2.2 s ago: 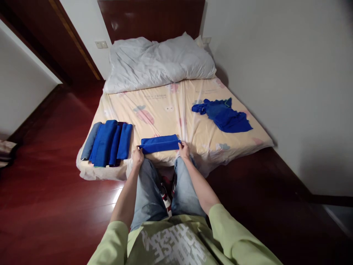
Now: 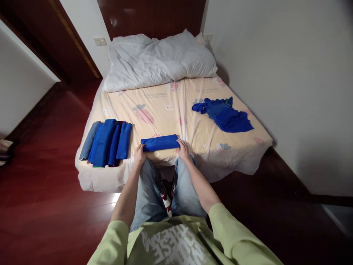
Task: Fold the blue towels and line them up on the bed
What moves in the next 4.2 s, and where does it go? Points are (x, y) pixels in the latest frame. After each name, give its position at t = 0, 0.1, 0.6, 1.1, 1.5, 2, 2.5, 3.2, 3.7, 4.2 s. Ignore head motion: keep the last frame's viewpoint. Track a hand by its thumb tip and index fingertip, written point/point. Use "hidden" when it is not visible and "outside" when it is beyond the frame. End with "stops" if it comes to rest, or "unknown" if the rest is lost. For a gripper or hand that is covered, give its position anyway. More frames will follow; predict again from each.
blue towel: (160, 143) (160, 143) (160, 144) (160, 145) (160, 145) (163, 146) (165, 143) (134, 143) (129, 145) (115, 137)
left hand: (142, 153)/(145, 144) (142, 153)/(144, 144) (140, 148)/(139, 143) (139, 146)/(138, 142) (140, 146)/(138, 143) (145, 148)/(146, 146) (144, 152)/(148, 149) (121, 167)/(124, 162) (120, 163)/(122, 158) (147, 186)/(147, 174)
right hand: (179, 149)/(176, 140) (180, 148)/(176, 140) (179, 142)/(179, 141) (178, 142)/(179, 141) (178, 142)/(178, 142) (177, 146)/(173, 144) (179, 147)/(174, 145) (130, 124)/(127, 125) (127, 127)/(120, 127) (181, 175)/(176, 170)

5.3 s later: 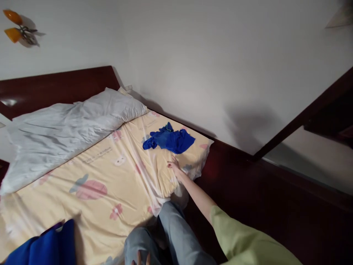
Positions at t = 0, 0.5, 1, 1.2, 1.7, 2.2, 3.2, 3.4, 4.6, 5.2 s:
blue towel: (179, 142) (179, 142) (162, 188) (163, 207) (168, 227) outside (130, 246) (115, 213) (127, 221) (145, 215)

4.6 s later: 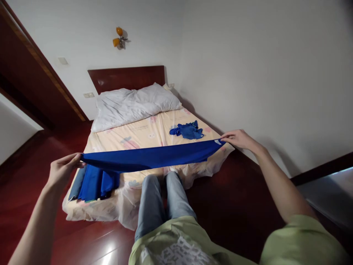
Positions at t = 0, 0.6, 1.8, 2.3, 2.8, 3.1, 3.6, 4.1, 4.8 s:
blue towel: (153, 158) (159, 163) (159, 157) (160, 157) (160, 159) (161, 161) (160, 160) (160, 159) (160, 157)
left hand: (83, 156)/(82, 154) (107, 150)/(105, 152) (123, 178)/(126, 178) (125, 181)/(127, 183) (135, 160)/(135, 159) (131, 155)/(130, 154) (132, 152)/(129, 153) (132, 150)/(127, 152) (138, 152)/(133, 149)
right hand: (220, 139)/(220, 140) (201, 134)/(202, 135) (196, 158)/(195, 158) (197, 161)/(194, 161) (180, 146)/(180, 144) (187, 142)/(187, 140) (187, 142)/(189, 141) (187, 141)/(188, 139) (183, 141)/(183, 138)

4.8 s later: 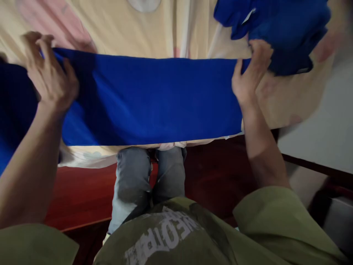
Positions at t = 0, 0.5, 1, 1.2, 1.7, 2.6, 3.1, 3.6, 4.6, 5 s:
blue towel: (154, 99) (155, 97) (151, 95) (155, 99) (155, 112) stops
left hand: (74, 67)/(50, 42) (95, 102)/(74, 79) (94, 136)/(73, 121) (92, 137)/(71, 122) (143, 192)/(141, 179) (143, 189)/(146, 175) (143, 190)/(145, 176) (131, 151)/(139, 146) (157, 61)/(163, 60) (161, 49)/(162, 44)
right hand: (232, 66)/(240, 50) (228, 85)/(238, 69) (229, 111)/(238, 99) (228, 111)/(237, 98) (162, 191)/(156, 183) (160, 162)/(158, 155) (158, 153)/(161, 149) (159, 144)/(158, 143) (159, 144)/(154, 142) (160, 146)/(157, 143)

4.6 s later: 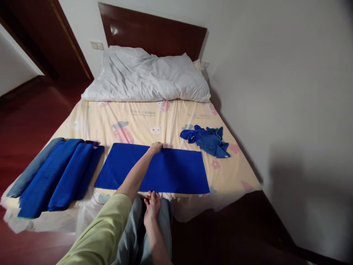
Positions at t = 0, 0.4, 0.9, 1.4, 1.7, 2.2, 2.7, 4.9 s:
blue towel: (155, 169) (156, 169) (157, 169) (151, 173) (157, 164) (135, 159) (132, 185) (133, 170)
left hand: (160, 149)/(163, 149) (162, 146)/(163, 144) (161, 141)/(163, 140) (151, 129)/(154, 129) (124, 112)/(122, 110) (19, 77)/(34, 83) (17, 111)/(19, 92) (105, 192)/(106, 189)
right hand: (154, 191)/(151, 192) (155, 192)/(153, 193) (155, 192)/(153, 194) (178, 196)/(173, 197) (212, 176)/(202, 171) (242, 129)/(235, 126) (265, 184)/(259, 156) (153, 189)/(156, 189)

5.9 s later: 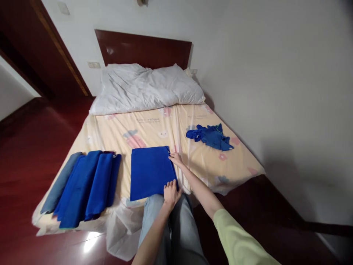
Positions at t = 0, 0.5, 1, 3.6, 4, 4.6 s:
left hand: (178, 187)/(176, 184) (178, 188)/(177, 184) (180, 189)/(181, 188) (132, 192)/(129, 193) unknown
right hand: (168, 157)/(169, 156) (165, 147)/(164, 146) unknown

